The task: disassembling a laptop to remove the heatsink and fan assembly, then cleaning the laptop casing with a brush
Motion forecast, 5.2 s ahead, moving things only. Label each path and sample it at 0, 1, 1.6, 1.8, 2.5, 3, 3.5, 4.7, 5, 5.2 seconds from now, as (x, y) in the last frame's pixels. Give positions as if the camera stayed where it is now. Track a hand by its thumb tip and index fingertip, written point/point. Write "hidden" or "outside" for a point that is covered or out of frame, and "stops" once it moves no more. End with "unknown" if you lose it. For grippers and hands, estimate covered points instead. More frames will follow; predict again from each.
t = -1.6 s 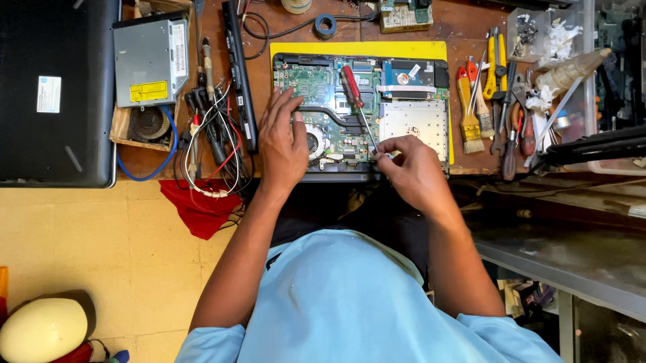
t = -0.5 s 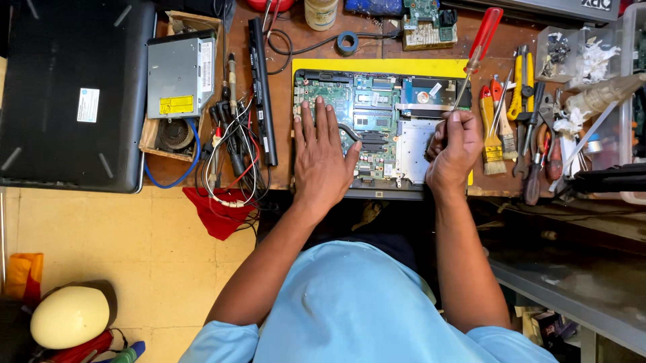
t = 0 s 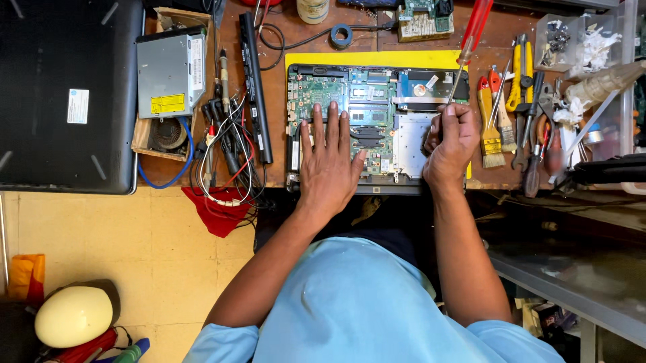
red-handled screwdriver: (462, 63) (462, 64) (463, 61) (463, 59) (476, 62) (507, 76) (501, 71) (456, 112) (415, 131) (412, 130)
left hand: (366, 150)/(345, 114) (361, 164)/(359, 136) (357, 149)/(335, 116) (355, 152)/(331, 116) (339, 148)/(318, 119) (336, 149)/(312, 119) (334, 149)/(312, 119) (321, 153)/(319, 127) (339, 167)/(326, 140) (332, 165)/(324, 145)
right hand: (452, 106)/(444, 108) (453, 108)/(444, 109) (453, 107)/(445, 108) (452, 106)/(445, 108) (459, 109)/(453, 109) (479, 118)/(468, 119) (473, 116)/(464, 116) (404, 127)/(402, 123) (370, 141)/(375, 138) (368, 142)/(374, 140)

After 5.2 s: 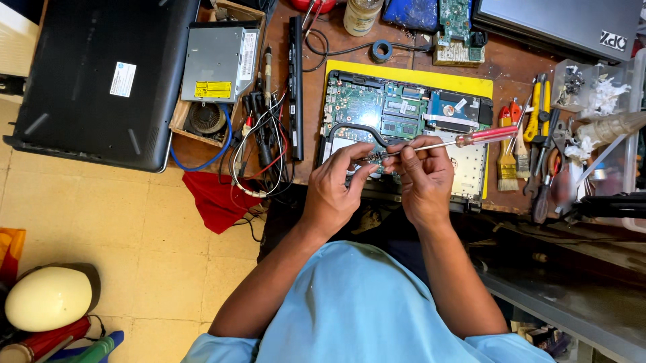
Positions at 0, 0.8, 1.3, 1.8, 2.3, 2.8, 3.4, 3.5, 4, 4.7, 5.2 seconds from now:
red-handled screwdriver: (451, 142) (451, 152) (453, 182) (452, 194) (444, 197) (445, 189) (450, 165) (453, 161) (456, 157) (446, 165) (451, 165)
left hand: (375, 164)/(372, 144) (370, 166)/(369, 150) (366, 164)/(367, 165) (377, 169)/(373, 163) (366, 175)/(381, 175) (370, 175)/(373, 178) (369, 159)/(368, 166) (372, 157)/(374, 161) (374, 164)/(376, 160) (360, 162)/(368, 164) (364, 160)/(367, 164)
right hand: (407, 148)/(412, 147) (404, 155)/(408, 153) (393, 166)/(400, 167) (395, 169)/(399, 170) (388, 180)/(392, 181) (392, 179)/(395, 179) (394, 164)/(398, 163) (399, 161)/(402, 161) (402, 160)/(405, 160) (394, 166)/(397, 166) (397, 163)/(400, 164)

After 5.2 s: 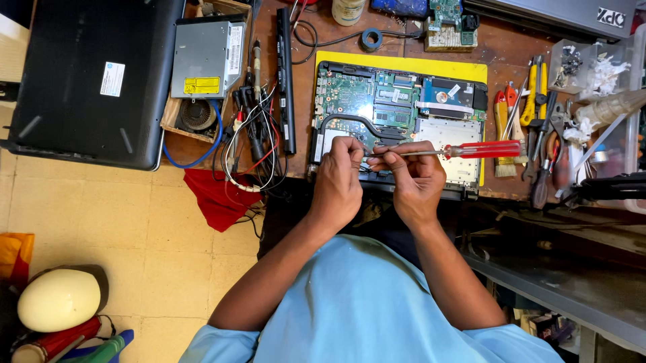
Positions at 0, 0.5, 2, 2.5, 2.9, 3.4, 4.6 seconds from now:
red-handled screwdriver: (442, 151) (442, 151) (453, 161) (447, 157) (433, 156) (399, 108) (337, 71)
left hand: (355, 150)/(358, 154) (348, 149)/(355, 151) (332, 141)/(343, 145) (335, 141)/(344, 145) (329, 139)/(338, 145) (308, 135)/(307, 119) (323, 106)/(322, 100)
right hand: (388, 151)/(391, 152) (393, 151)/(395, 153) (400, 151)/(403, 153) (390, 149)/(394, 151) (377, 148)/(381, 147) (351, 110)/(354, 111) (317, 100)/(331, 105)

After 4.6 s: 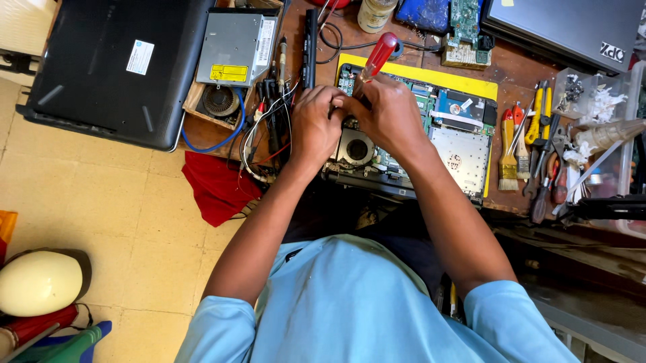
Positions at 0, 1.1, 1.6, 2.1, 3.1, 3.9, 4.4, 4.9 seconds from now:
red-handled screwdriver: (365, 75) (366, 73) (360, 86) (367, 80) (352, 82) (364, 69) (359, 77) (443, 68)
left hand: (345, 108)/(345, 101) (346, 99)/(361, 102) (359, 100)/(355, 91) (349, 99)/(344, 93) (352, 111)/(340, 112) (310, 101)/(331, 86) (308, 101)/(334, 88) (325, 102)/(337, 94)
right hand: (344, 100)/(356, 107) (346, 76)/(374, 63) (346, 83)/(367, 59) (359, 83)/(381, 42) (339, 81)/(353, 74) (355, 74)/(378, 20) (356, 73)/(378, 42) (467, 48)/(536, 26)

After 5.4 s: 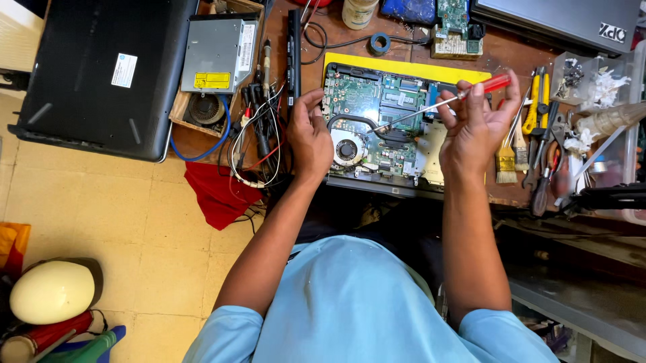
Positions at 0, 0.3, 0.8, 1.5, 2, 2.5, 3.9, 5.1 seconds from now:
red-handled screwdriver: (444, 103) (451, 125) (445, 134) (442, 136) (443, 137) (443, 137) (505, 129) (496, 138)
left hand: (315, 111)/(321, 93) (318, 114)/(324, 93) (325, 113)/(331, 89) (335, 149)/(348, 117) (362, 140)/(351, 112) (377, 149)/(359, 117) (351, 125)/(356, 114) (353, 131)/(356, 127)
right hand: (482, 86)/(514, 76) (483, 113)/(505, 107) (480, 120)/(501, 112) (480, 121)/(499, 112) (482, 120)/(501, 112) (483, 121)/(500, 113) (505, 159)/(503, 150) (495, 168)/(503, 163)

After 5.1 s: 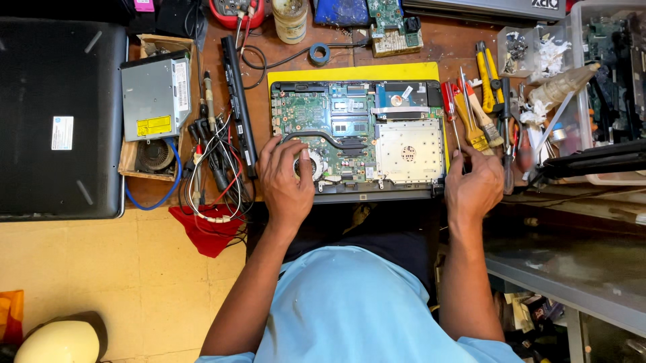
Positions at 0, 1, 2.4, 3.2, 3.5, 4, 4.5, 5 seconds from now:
left hand: (303, 151)/(306, 146) (294, 151)/(273, 130) (281, 159)/(287, 166) (99, 206)/(98, 222) (98, 202)/(100, 218) (97, 192)/(105, 215) (87, 180)/(81, 197) (91, 178)/(76, 195)
right hand: (458, 155)/(465, 149) (425, 146)/(453, 129) (373, 147)/(381, 131) (162, 251)/(156, 241) (152, 256)/(148, 244) (185, 241)/(181, 231) (180, 256)/(175, 246) (179, 256)/(174, 247)

